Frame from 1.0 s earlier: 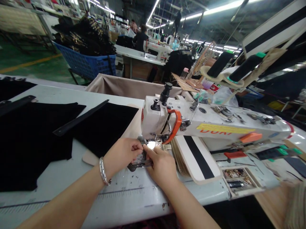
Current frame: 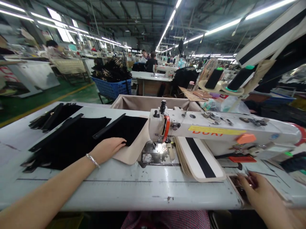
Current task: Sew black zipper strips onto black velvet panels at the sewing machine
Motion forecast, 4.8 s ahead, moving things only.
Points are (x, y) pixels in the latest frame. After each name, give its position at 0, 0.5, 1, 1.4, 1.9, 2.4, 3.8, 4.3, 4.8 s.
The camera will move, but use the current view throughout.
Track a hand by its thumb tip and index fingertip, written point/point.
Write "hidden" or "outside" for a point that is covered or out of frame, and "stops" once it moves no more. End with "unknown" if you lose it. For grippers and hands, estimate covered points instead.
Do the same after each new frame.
black velvet zipper panel on beige backing: (126, 134) (126, 143) (130, 140) (135, 139) (141, 139) (140, 137) (140, 135) (140, 129) (139, 128)
left hand: (125, 144)/(127, 142) (137, 163)/(142, 160) (140, 155)/(147, 152) (144, 152)/(150, 148) (147, 160)/(155, 160) (150, 157)/(156, 156) (149, 158)/(156, 158) (150, 153)/(157, 151) (150, 151)/(156, 149)

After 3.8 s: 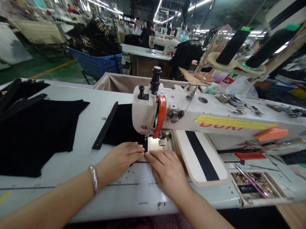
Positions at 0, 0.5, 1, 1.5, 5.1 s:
black velvet zipper panel on beige backing: (121, 126) (123, 117) (121, 116) (121, 114) hidden
beige rounded backing panel: (201, 156) (201, 156) (201, 156) (201, 156) (144, 181)
left hand: (135, 156)/(145, 155) (138, 148)/(147, 145) (138, 146)/(147, 143) (136, 146)/(147, 142) (125, 158)/(133, 146)
right hand: (153, 164)/(146, 155) (151, 162)/(147, 147) (151, 162)/(148, 145) (151, 162)/(148, 145) (159, 201)/(156, 185)

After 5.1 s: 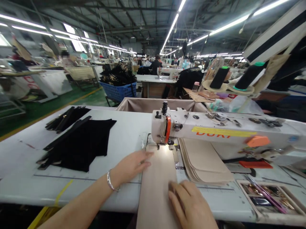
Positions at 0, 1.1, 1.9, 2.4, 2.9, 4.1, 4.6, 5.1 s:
black velvet panel with zipper strip: (84, 143) (110, 168) (127, 178) (139, 185) (140, 186) (136, 185) (137, 181) (137, 173)
beige rounded backing panel: (158, 184) (157, 191) (158, 193) (170, 197) (170, 198) (169, 187) (170, 188) (168, 179)
left hand: (144, 161)/(149, 152) (124, 153)/(127, 151) unknown
right hand: (171, 196)/(168, 184) (158, 169)/(158, 155) (159, 166)/(159, 155) (157, 167)/(158, 151) (158, 166)/(159, 153) outside/(163, 227) outside (169, 214)/(162, 209)

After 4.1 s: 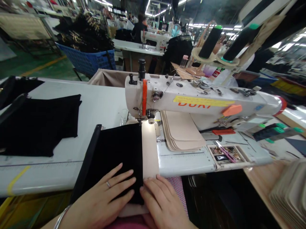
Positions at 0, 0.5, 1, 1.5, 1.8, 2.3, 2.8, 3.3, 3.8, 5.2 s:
black velvet panel with zipper strip: (115, 160) (113, 157) (113, 147) (115, 132) (116, 127) (117, 121) (117, 112) (117, 104) (115, 104) (119, 77)
beige rounded backing panel: (150, 158) (150, 159) (149, 150) (147, 140) (147, 136) (147, 132) (146, 128) (146, 124) (147, 124) hidden
left hand: (120, 197)/(135, 195) (130, 183)/(141, 169) (135, 160)/(145, 147) (130, 163)/(140, 165) (129, 158)/(140, 158) (129, 150)/(140, 151) (131, 136)/(139, 137) (131, 126)/(139, 127) (131, 124)/(139, 125) (132, 114)/(133, 110)
right hand: (144, 207)/(141, 190) (147, 193)/(141, 194) (146, 180)/(140, 177) (141, 169)/(138, 160) (146, 162)/(141, 157) (149, 154)/(142, 149) (147, 143)/(142, 136) (144, 135)/(143, 126) (143, 135)/(143, 124) (172, 134)/(177, 123)

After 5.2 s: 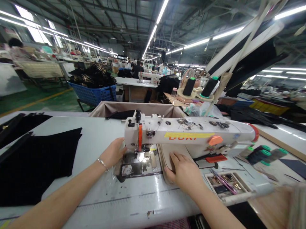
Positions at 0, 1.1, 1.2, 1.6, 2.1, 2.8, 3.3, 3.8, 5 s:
beige rounded backing panel: (177, 156) (179, 160) (180, 158) (190, 181) (134, 216) (134, 212) (134, 209) (135, 203) (133, 203)
black velvet panel with zipper strip: (36, 164) (36, 164) (36, 164) (36, 164) (36, 164) (36, 164) (36, 164) (36, 164) (59, 201)
white panel with black stripe: hidden hidden hidden hidden (169, 168) (179, 161) stops
left hand: (130, 146)/(131, 141) (160, 185)/(166, 172) (166, 187)/(171, 172) (161, 162)/(169, 161) (127, 205)/(116, 174) (126, 201)/(120, 176) (133, 174)/(140, 166) (133, 168)/(139, 160) (84, 168)/(93, 160)
right hand: (168, 165)/(172, 153) (179, 169)/(176, 165) (181, 170)/(176, 164) (197, 220)/(180, 206) outside/(162, 209) (198, 193)/(185, 178) (150, 225)/(153, 203) (150, 214)/(152, 195) (140, 177)/(135, 166)

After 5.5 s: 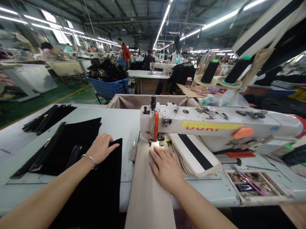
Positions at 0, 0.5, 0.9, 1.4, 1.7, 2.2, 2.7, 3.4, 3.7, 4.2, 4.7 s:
beige rounded backing panel: (151, 188) (149, 191) (163, 196) (162, 196) (163, 195) (160, 179) (161, 181) (159, 174) (159, 168) (158, 161) (158, 154)
black velvet panel with zipper strip: (96, 184) (101, 180) (131, 185) (132, 183) (132, 183) (129, 179) (128, 181) (127, 171) (128, 161) (129, 154) (131, 141)
left hand: (120, 144)/(113, 143) (129, 147)/(131, 146) (147, 147)/(147, 148) (147, 153)/(150, 151) (145, 158)/(151, 152) (141, 199)/(151, 179) (134, 228)/outside (142, 192)/(155, 181) (142, 184)/(153, 173) (141, 189)/(150, 191) (141, 167)/(150, 168)
right hand: (152, 163)/(150, 152) (153, 163)/(150, 152) (151, 163)/(151, 149) (150, 164)/(150, 152) (151, 164)/(151, 152) (153, 187)/(152, 173) outside/(151, 227) (155, 218)/(150, 205) (153, 204)/(149, 191) (156, 189)/(152, 186) (156, 177)/(151, 169)

